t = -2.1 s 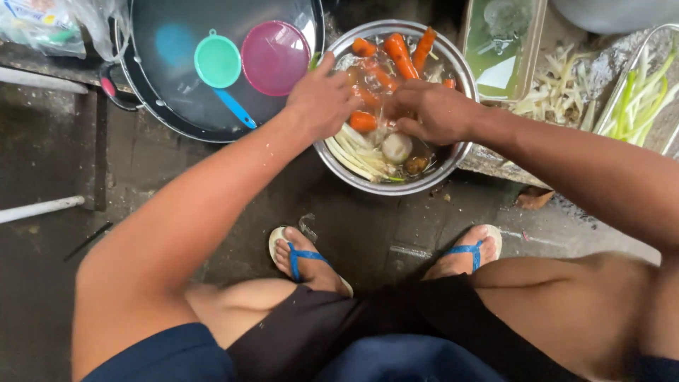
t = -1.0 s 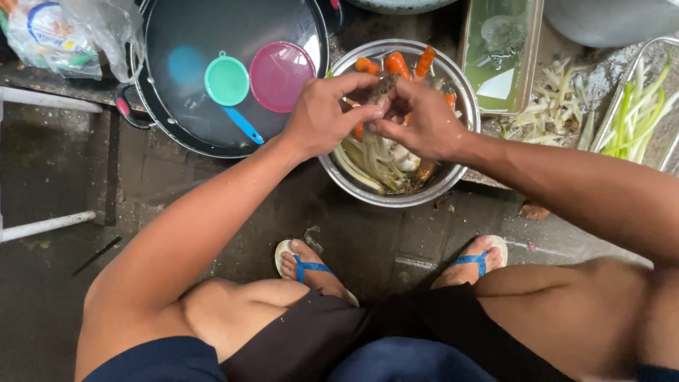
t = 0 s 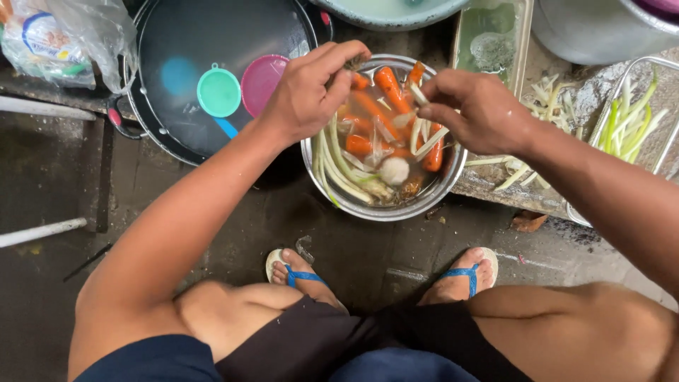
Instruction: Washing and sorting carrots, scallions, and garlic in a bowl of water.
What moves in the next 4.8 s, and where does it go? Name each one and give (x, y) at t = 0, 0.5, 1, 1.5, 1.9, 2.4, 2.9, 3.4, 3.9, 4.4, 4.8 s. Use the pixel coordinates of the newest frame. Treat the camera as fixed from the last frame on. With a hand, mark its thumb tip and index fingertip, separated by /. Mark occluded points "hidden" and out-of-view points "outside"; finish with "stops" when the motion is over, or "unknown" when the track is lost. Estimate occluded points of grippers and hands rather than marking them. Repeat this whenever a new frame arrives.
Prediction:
scallion stalk: (426, 106) (414, 98) (383, 117) (394, 126) (406, 130) (415, 129) (421, 136) (425, 132) (425, 121) stops
left hand: (346, 77)/(368, 57) (372, 88)/(389, 51) (365, 117)/(361, 119) (369, 114)/(366, 124) (381, 129)/(400, 105) (374, 118)/(380, 117) (358, 108)/(367, 94) (381, 112)/(389, 114) (372, 86)/(381, 87) (362, 76)/(366, 77) (378, 98)/(385, 88)
right hand: (426, 112)/(427, 110) (418, 112)/(414, 111) (397, 126)/(402, 123) (396, 135)/(417, 131) (408, 143)/(423, 147) (421, 134)/(434, 135) (427, 139)/(442, 143) (424, 132)/(438, 132) (422, 124)/(434, 122) (429, 122)/(445, 125) (432, 122)/(447, 126)

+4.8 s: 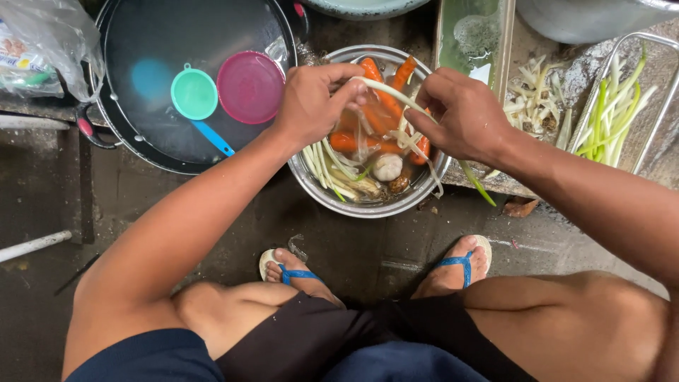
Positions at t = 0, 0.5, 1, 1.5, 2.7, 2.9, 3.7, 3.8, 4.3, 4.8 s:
scallion stalk: (414, 106) (400, 105) (383, 111) (383, 101) (373, 105) (380, 106) (345, 86) (327, 75) (486, 102) (660, 162)
left hand: (359, 87)/(366, 76) (365, 95)/(362, 103) (374, 113)/(356, 120) (362, 111)/(363, 119) (358, 100)/(355, 99) (364, 103)/(356, 99) (276, 90)/(278, 88) (269, 81)/(269, 77) (438, 86)/(438, 94) (338, 136)/(328, 122)
right hand: (417, 109)/(433, 113) (389, 115)/(384, 99) (381, 113)/(378, 112) (388, 108)/(390, 106) (384, 110)/(381, 102) (395, 112)/(400, 107) (471, 100)/(473, 104) (489, 95)/(489, 92) (544, 128)/(533, 115) (657, 177)/(667, 171)

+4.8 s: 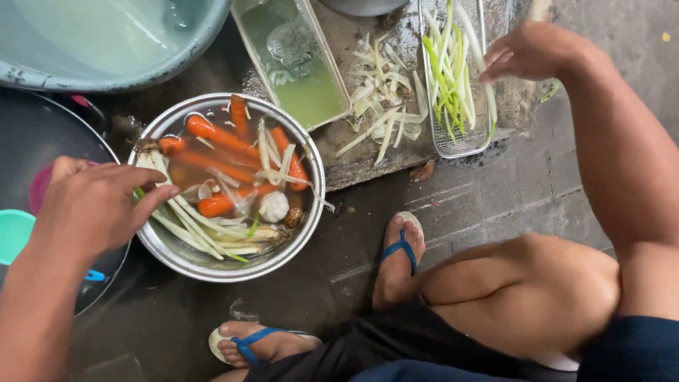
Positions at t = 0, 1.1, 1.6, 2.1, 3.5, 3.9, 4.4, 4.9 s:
scallion stalk: hidden hidden hidden (158, 199) (230, 184) (164, 265) (128, 266) (130, 267)
scallion root end: hidden hidden hidden (146, 124) (189, 112) (171, 131) (186, 157) (288, 59)
left hand: (167, 188)/(149, 180) (145, 168)/(132, 158) (139, 145)/(134, 144) (133, 161)/(131, 140) (192, 164)/(182, 140) (154, 155)/(163, 161) (168, 174)/(183, 179) (154, 176)/(172, 156)
right hand: (483, 79)/(491, 68) (238, 176)/(231, 164) (223, 166)/(220, 160) (165, 157)/(156, 139) (199, 128)/(193, 119) (181, 128)/(207, 121) (198, 148)/(217, 161) (306, 76)/(288, 78)

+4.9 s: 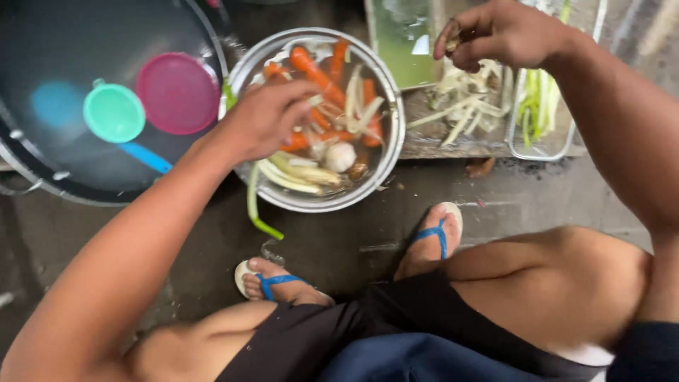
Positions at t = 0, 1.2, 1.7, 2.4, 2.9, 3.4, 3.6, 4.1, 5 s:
scallion stalk: (254, 180) (289, 181) (322, 95) (315, 96) (334, 92) (323, 146) (321, 137) (329, 112) (355, 106)
left hand: (304, 108)/(321, 97) (309, 122)/(305, 124) (308, 109)/(313, 103) (299, 113)/(304, 100) (315, 102)/(319, 100) (321, 109)/(327, 114) (326, 98)/(330, 101) (323, 79)/(323, 89) (288, 111)/(285, 125)
right hand: (461, 64)/(441, 61) (343, 111)/(349, 101) (353, 102)/(349, 85) (375, 117)/(368, 113) (353, 102)/(340, 87) (351, 91)/(339, 79) (346, 120)/(337, 86) (336, 123)/(340, 101) (359, 120)/(352, 108)

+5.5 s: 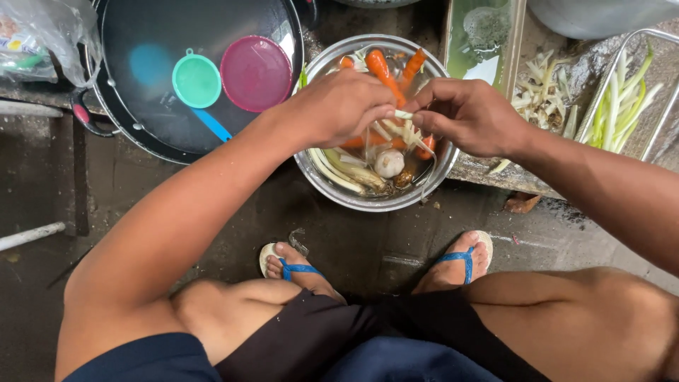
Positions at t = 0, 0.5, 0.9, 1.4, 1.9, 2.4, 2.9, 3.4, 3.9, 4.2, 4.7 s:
scallion stalk: (403, 115) (393, 87) (390, 112) (404, 77) (413, 89) (432, 71) (413, 128) (412, 118) (414, 113) (404, 110) (360, 130)
left hand: (387, 111)/(387, 111) (367, 85)/(368, 92) (360, 118)/(364, 111) (371, 110)/(380, 99) (377, 126)/(388, 124) (422, 93)/(430, 69) (397, 76)/(408, 63) (406, 83)/(408, 82) (397, 89)/(406, 85) (380, 74)/(387, 73) (348, 89)/(345, 78)
right hand: (418, 125)/(413, 121) (440, 89)/(440, 91) (448, 75)/(451, 72) (445, 83)/(438, 73) (434, 71)/(430, 71) (414, 101)/(417, 91) (414, 102)/(419, 85) (413, 96)/(416, 91) (416, 99)/(417, 100) (428, 85)/(427, 87) (387, 123)/(386, 111)

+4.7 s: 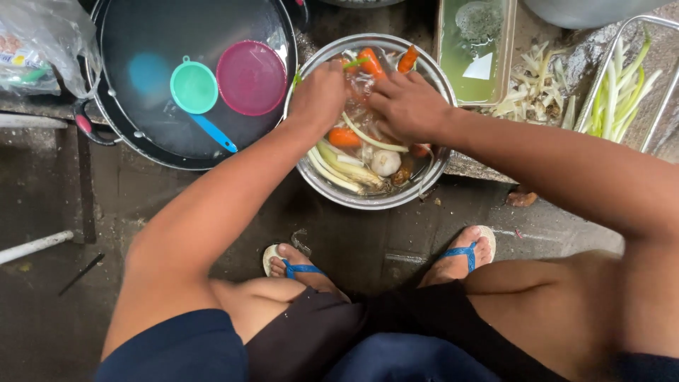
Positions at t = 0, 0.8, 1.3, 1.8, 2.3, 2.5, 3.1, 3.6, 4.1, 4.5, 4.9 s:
scallion stalk: (353, 127) (360, 86) (347, 74) (363, 107) (493, 65) (655, 184) hidden hidden hidden hidden hidden
long orange carrot: (345, 138) (345, 138) (345, 138) (345, 138) (345, 138) (345, 138) (345, 138) (358, 131) (339, 115) (340, 118) (333, 73)
orange carrot: (421, 150) (421, 150) (421, 150) (421, 150) (421, 150) (421, 150) (421, 150) (412, 139) (417, 119) (423, 100) (384, 96)
left hand: (339, 87)/(336, 75) (337, 46)/(324, 37) (311, 85)/(316, 75) (333, 111)/(336, 110) (320, 109)/(318, 102) (339, 112)/(340, 104) (334, 144)/(345, 118) (347, 129)/(345, 117) (331, 144)/(329, 144) (348, 125)/(310, 126) (369, 81)/(363, 66)
right hand: (379, 120)/(379, 107) (388, 119)/(382, 114) (380, 82)/(380, 75) (386, 104)/(386, 100) (593, 98)/(602, 95) (623, 111)/(648, 129) (436, 125)/(416, 106) (413, 145)/(408, 108) (425, 129)/(429, 115) (419, 104)/(463, 86) (410, 103)/(427, 104)

